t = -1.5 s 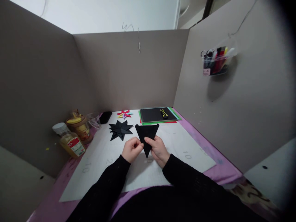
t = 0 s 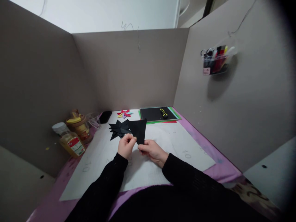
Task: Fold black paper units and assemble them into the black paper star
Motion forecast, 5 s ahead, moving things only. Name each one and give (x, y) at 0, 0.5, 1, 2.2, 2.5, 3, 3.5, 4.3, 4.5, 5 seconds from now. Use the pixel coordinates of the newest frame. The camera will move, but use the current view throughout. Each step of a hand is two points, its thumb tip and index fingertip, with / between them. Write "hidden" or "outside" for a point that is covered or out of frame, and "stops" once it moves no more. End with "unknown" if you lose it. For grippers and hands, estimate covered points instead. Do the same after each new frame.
folded black paper triangle: (138, 130) (132, 128) (134, 129) (144, 122) (136, 128) (133, 131) (134, 134) (137, 136) (137, 139) (140, 135)
left hand: (136, 138)/(133, 143) (131, 135)/(128, 140) (132, 135)/(129, 140) (142, 140)/(142, 141) (139, 138)/(135, 145) (137, 136)/(133, 141) (129, 134)/(127, 128) (127, 131)/(127, 130) (135, 137)/(133, 136) (135, 135)/(133, 133)
right hand: (138, 146)/(140, 148) (138, 149)/(142, 151) (140, 143)/(141, 147) (145, 139)/(147, 142) (141, 143)/(145, 146) (140, 144)/(144, 147) (147, 140)/(147, 142) (152, 133)/(151, 135) (151, 132)/(149, 128) (145, 138)/(142, 135)

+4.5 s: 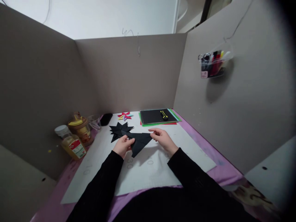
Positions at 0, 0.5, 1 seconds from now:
folded black paper triangle: (138, 141) (141, 137) (143, 138)
left hand: (136, 139)/(133, 138) (136, 137)/(134, 135) (136, 145)/(138, 137)
right hand: (151, 135)/(150, 130) (146, 140)/(142, 137) (147, 139)/(145, 135)

